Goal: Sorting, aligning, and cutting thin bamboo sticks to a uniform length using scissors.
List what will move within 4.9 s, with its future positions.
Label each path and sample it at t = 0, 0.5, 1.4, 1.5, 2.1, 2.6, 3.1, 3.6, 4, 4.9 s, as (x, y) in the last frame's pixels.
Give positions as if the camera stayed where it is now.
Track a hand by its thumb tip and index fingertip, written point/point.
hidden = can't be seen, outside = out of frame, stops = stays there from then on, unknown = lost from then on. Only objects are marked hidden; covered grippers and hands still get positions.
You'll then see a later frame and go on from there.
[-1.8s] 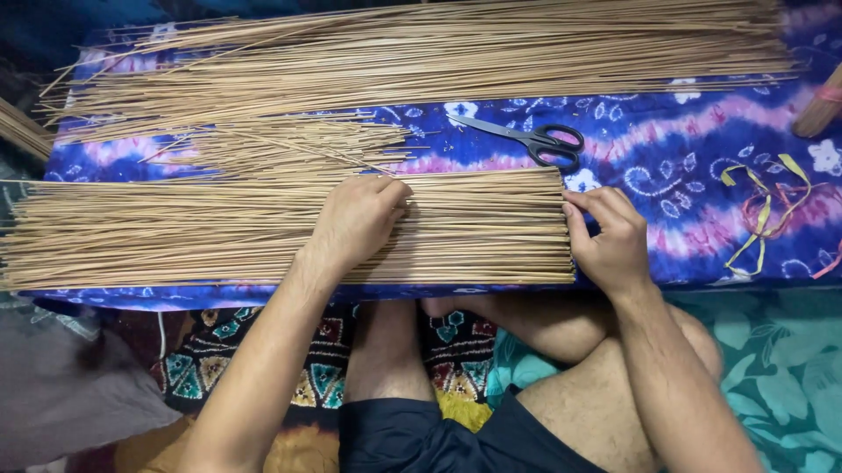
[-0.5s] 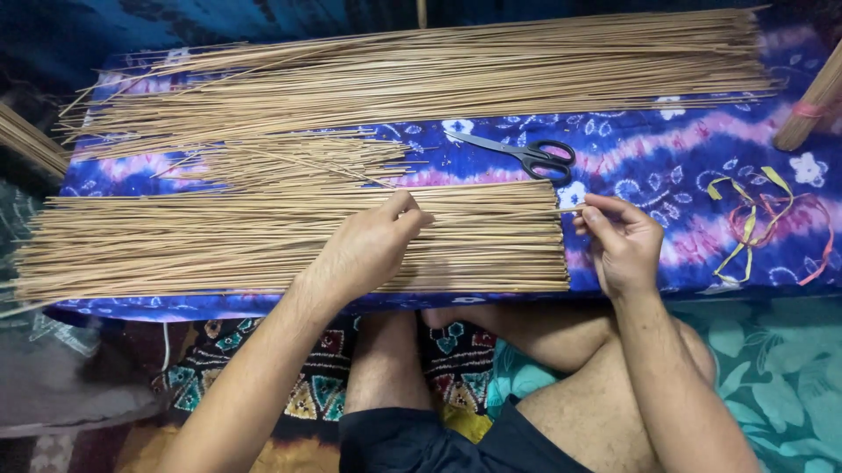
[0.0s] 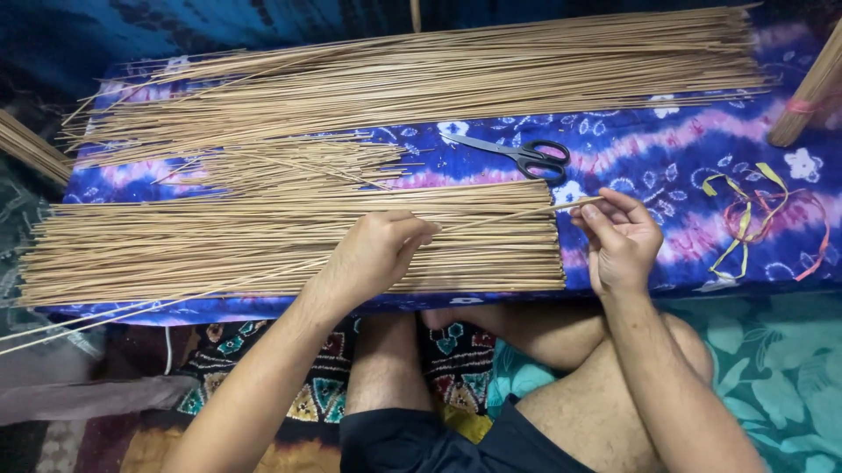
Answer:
pair of thin bamboo sticks: (300, 268) (303, 269) (269, 283) (277, 284) (302, 262) (377, 265) (437, 259) (501, 267) (560, 265) (524, 283)
left hand: (423, 239)/(431, 242) (433, 238)/(440, 242) (430, 251)/(439, 254) (437, 252)/(447, 256) (399, 258)/(404, 258) (401, 265)/(399, 267) (423, 264)/(419, 268) (427, 264)/(427, 269) (407, 257)/(409, 260) (391, 228)/(399, 204)
right hand: (589, 210)/(607, 193) (595, 207)/(609, 189) (555, 234)/(564, 200) (517, 247)/(511, 215) (518, 265)/(509, 259) (492, 269)/(480, 265) (474, 272)/(467, 268) (463, 274)/(457, 272) (495, 269)/(494, 266) (517, 275)/(498, 279)

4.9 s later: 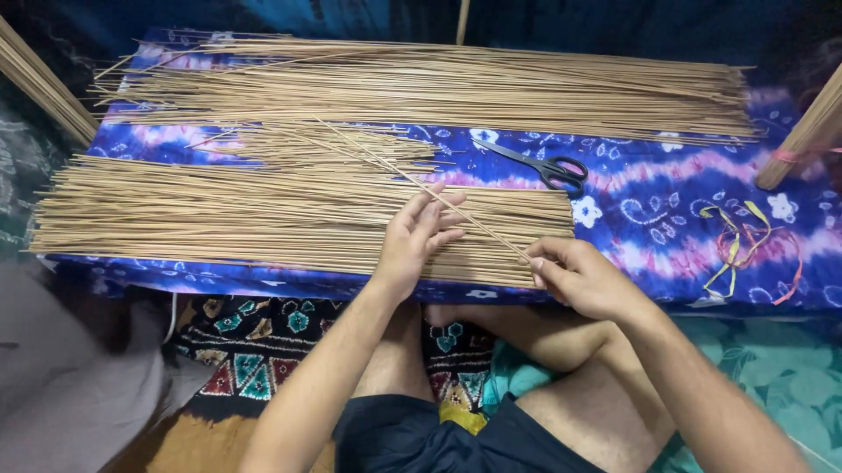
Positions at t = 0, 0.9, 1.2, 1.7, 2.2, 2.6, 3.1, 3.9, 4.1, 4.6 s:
black-handled scissors: (539, 167) (539, 167) (540, 164) (547, 161) (508, 172) (497, 179) (492, 177) (493, 180) (494, 181) (511, 160)
pair of thin bamboo sticks: (550, 271) (507, 267) (508, 279) (513, 283) (516, 285) (519, 286) (520, 287) (520, 288) (520, 288) (554, 327)
left hand: (434, 206)/(439, 187) (423, 180)/(432, 162) (432, 191)/(442, 173) (440, 192)/(451, 175) (444, 193)/(454, 176) (456, 201)/(469, 183) (461, 201)/(475, 186) (464, 205)/(481, 190) (465, 209)/(481, 193) (472, 206)/(488, 192)
right hand: (542, 264)/(523, 267) (548, 247)/(544, 236) (573, 182)/(572, 169) (580, 180)/(583, 163) (523, 204)/(558, 186) (510, 202)/(547, 187) (500, 200)/(550, 188) (511, 205)/(551, 184) (513, 213)/(553, 188) (522, 185)/(557, 172)

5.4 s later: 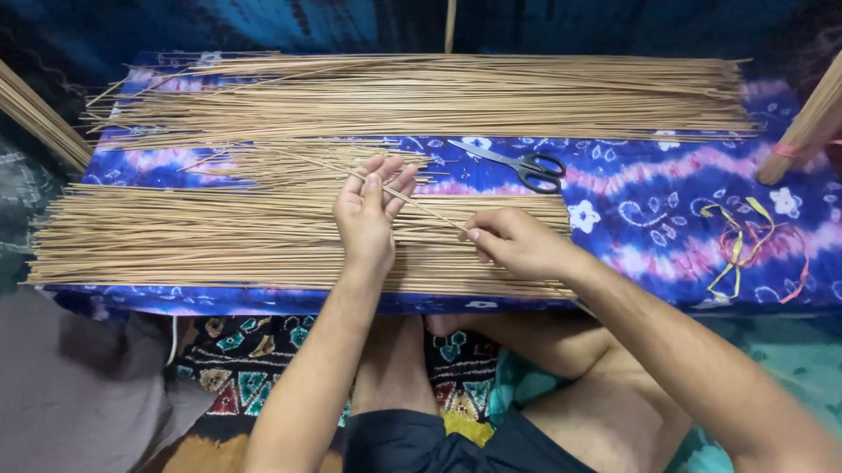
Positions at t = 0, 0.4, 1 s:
pair of thin bamboo sticks: (559, 272) (573, 245) (550, 242)
left hand: (367, 177)/(375, 159) (301, 187)/(297, 168) (447, 235)/(451, 234)
right hand: (480, 235)/(468, 249) (537, 240)/(534, 252) (518, 243)/(509, 238)

